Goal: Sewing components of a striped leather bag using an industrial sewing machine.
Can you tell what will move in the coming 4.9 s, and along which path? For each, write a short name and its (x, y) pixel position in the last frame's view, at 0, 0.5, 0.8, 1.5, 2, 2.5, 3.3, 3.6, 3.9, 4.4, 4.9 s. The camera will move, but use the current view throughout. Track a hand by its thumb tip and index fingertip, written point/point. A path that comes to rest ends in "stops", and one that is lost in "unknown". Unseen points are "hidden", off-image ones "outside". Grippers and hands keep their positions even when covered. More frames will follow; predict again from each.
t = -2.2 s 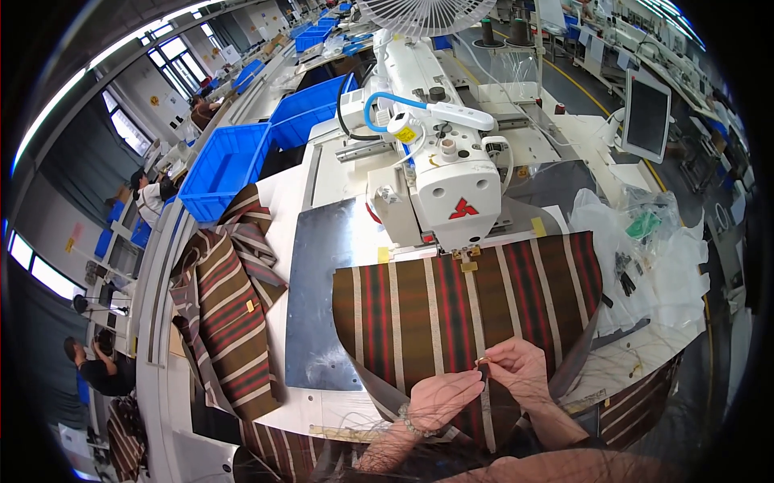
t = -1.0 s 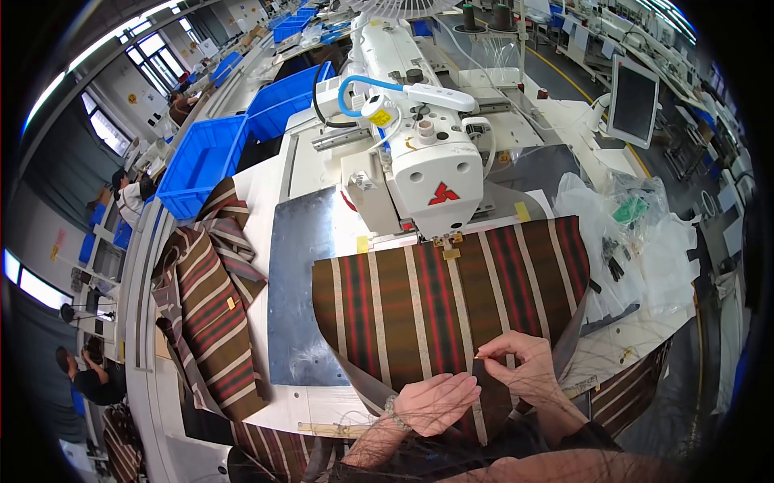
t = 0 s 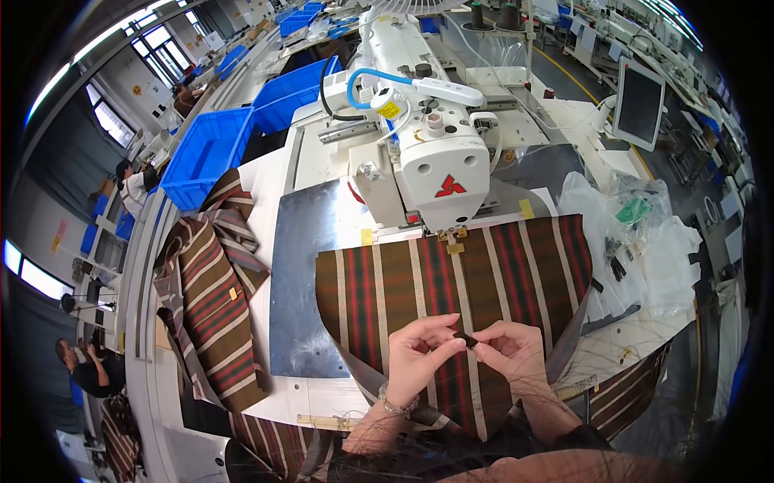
small dark tab with gold ring: (466, 341) (479, 336) (478, 338) (469, 260) (456, 245) (457, 247) (456, 246) (459, 248) (456, 248) hidden hidden
left hand: (457, 341)/(453, 315) (465, 347)/(473, 335) (470, 366)/(483, 351) (436, 302)/(445, 283) (436, 275)/(440, 246) (446, 261)/(447, 242) (434, 255)/(445, 245) (432, 258)/(446, 246) (431, 260)/(445, 247) (429, 257)/(447, 243) (424, 259)/(446, 245)
right hand: (479, 349)/(474, 334) (481, 340)/(481, 324) (481, 344)/(479, 332) (473, 264)/(470, 258) (461, 250)/(465, 246) (464, 251)/(468, 247) (467, 251)/(466, 244) (483, 245)/(467, 245) (481, 242)/(465, 245) (482, 243)/(466, 244) (479, 249)/(464, 246)

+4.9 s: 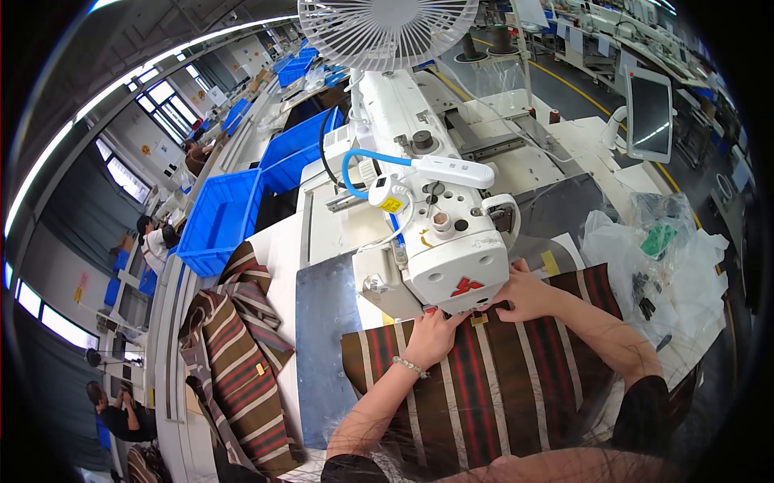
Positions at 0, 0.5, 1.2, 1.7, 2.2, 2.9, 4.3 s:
right hand: (502, 312)/(487, 311) (500, 310)/(491, 308) (497, 316)/(490, 309) (485, 319)/(487, 309) (482, 311)/(491, 302) (482, 308)/(494, 291) (490, 319)/(483, 310)

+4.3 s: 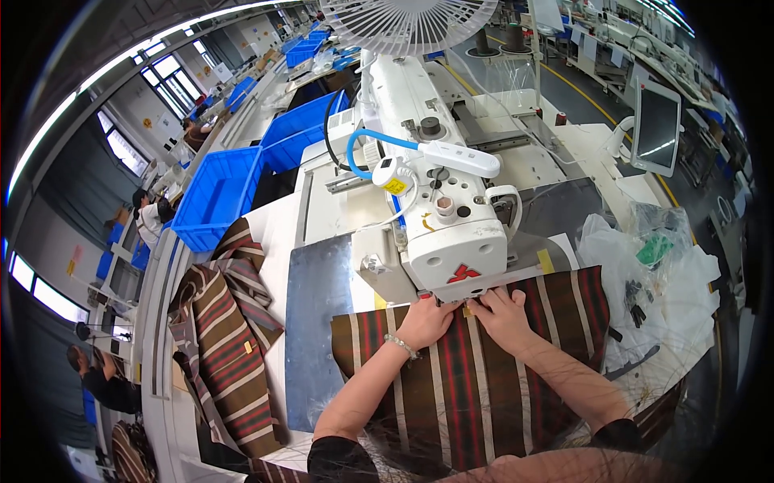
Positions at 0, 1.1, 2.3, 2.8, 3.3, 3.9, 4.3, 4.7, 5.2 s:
curved striped bag panel: (472, 373) (474, 375) (474, 376) (476, 375) (474, 375) (478, 397) (477, 437) (480, 450) (480, 457)
small dark tab with gold ring: hidden hidden hidden (468, 302) (468, 298) (471, 317) (468, 374) (475, 398) (475, 395)
left hand: (446, 315)/(463, 297) (453, 323)/(464, 301) (452, 323)/(462, 300) (447, 324)/(454, 302) (430, 320)/(415, 299) (437, 323)/(434, 319) (475, 388)/(469, 367) (478, 410)/(470, 397) (475, 420)/(475, 411)
right hand: (481, 311)/(475, 301) (476, 307)/(477, 301) (475, 307)/(476, 302) (476, 307)/(476, 302) (489, 312)/(487, 300) (509, 316)/(517, 316) (525, 370)/(537, 368) (532, 384)/(545, 382) (534, 399)/(543, 395)

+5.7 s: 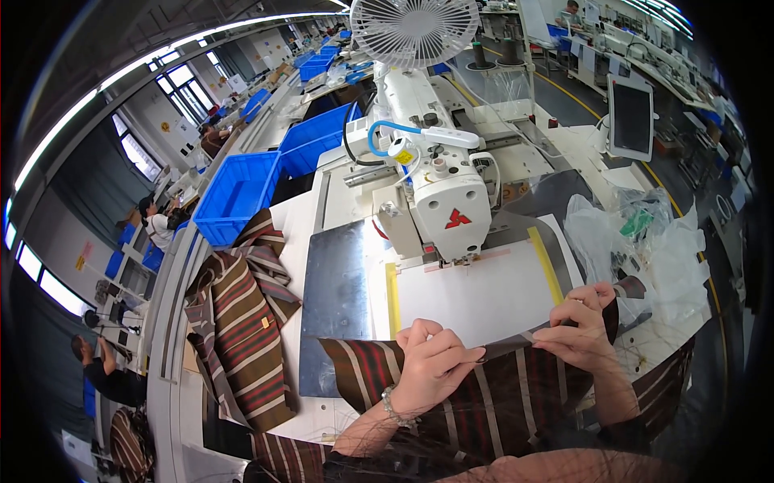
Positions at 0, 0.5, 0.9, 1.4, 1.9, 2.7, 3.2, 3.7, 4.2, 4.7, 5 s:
curved striped bag panel: (487, 398) (486, 389) (484, 376) (484, 373) (480, 375) (476, 381) (474, 388) (472, 376) (473, 374) (483, 370) (508, 367)
small dark tab with gold ring: (474, 329) (474, 327) (474, 310) (473, 305) (470, 302) (462, 311) (456, 310) (456, 310) (458, 308) (468, 301) (493, 300)
left hand: (477, 358)/(476, 357) (478, 336)/(470, 325) (473, 311)/(466, 308) (473, 303)/(465, 304) (470, 293)/(464, 300) (462, 301)/(456, 306) (455, 307)/(444, 313) (457, 307)/(450, 313) (455, 305)/(448, 309) (471, 300)/(463, 300) (494, 297)/(487, 295)
right hand: (536, 348)/(539, 340) (528, 321)/(539, 316) (519, 291)/(529, 290) (516, 287)/(525, 288) (495, 303)/(503, 304) (465, 315)/(470, 323) (460, 367)/(471, 367) (566, 440)/(577, 439) (523, 435)/(518, 429) (515, 462)/(518, 448) (528, 463)/(532, 448)

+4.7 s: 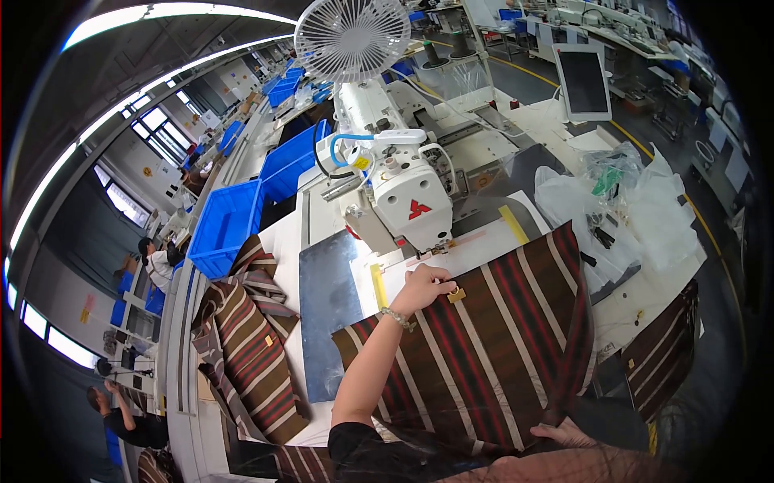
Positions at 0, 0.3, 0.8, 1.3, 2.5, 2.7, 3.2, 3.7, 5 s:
curved striped bag panel: (484, 353) (508, 345) (667, 334) (666, 447) (674, 347) (675, 340) (675, 340) hidden hidden
small dark tab with gold ring: (453, 287) (477, 282) (628, 312) hidden hidden hidden hidden hidden hidden
striped bag panel with center seam: (256, 361) (256, 361) (256, 361) (256, 361) (256, 361) (256, 361) (256, 361) (238, 370) (412, 347)
left hand: (456, 285)/(449, 287) (476, 279)/(471, 278) (624, 312)/(615, 307) (627, 448)/(621, 452) (414, 379)/(425, 360) (342, 374)/(344, 359) (277, 390)/(266, 386) (318, 426)/(291, 402) (491, 337)/(481, 305)
right hand: (529, 438)/(532, 423) (543, 437)/(546, 422) (703, 389)/(702, 384) unknown

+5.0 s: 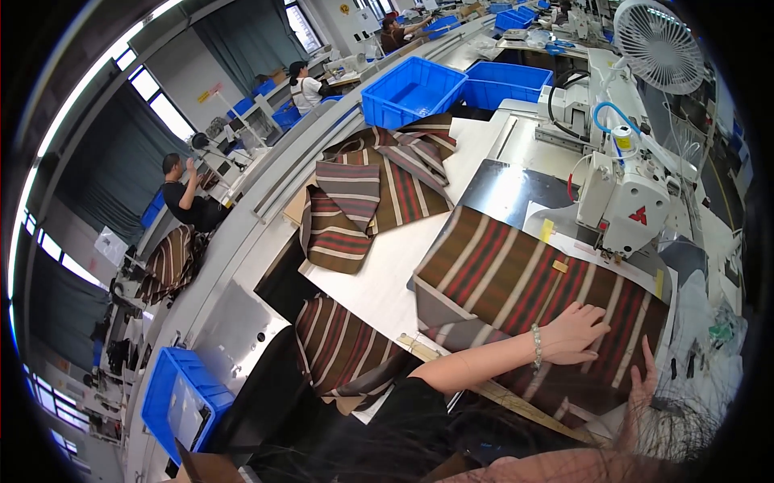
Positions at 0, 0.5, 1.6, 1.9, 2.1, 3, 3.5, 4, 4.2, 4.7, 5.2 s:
striped bag panel with center seam: (535, 312) (569, 327) (590, 319) (591, 316) (592, 314) stops
left hand: (592, 357)/(606, 326) (534, 306)/(560, 277) (561, 261)/(579, 260) stops
right hand: (636, 369)/(644, 341) (653, 344)/(656, 323) (634, 294)/(621, 281) stops

